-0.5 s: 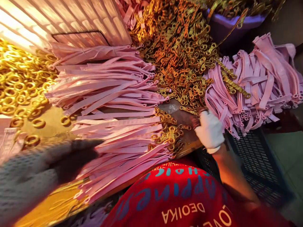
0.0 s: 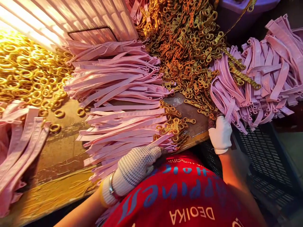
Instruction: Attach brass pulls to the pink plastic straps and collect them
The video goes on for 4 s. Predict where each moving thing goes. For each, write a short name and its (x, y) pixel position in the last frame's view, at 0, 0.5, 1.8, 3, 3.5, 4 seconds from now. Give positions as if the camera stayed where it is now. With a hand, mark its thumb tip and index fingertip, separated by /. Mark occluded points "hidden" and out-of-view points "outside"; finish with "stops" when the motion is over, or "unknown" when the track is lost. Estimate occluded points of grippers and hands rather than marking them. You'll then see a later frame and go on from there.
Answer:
small bunch of brass pulls: (213, 121) (195, 141) (176, 146) (151, 110) (153, 109) (161, 96)
right hand: (214, 123)/(214, 122) (195, 144)/(191, 135) (184, 155)/(180, 152) (157, 112)/(155, 110) (159, 115)/(154, 113) (165, 101)/(159, 103)

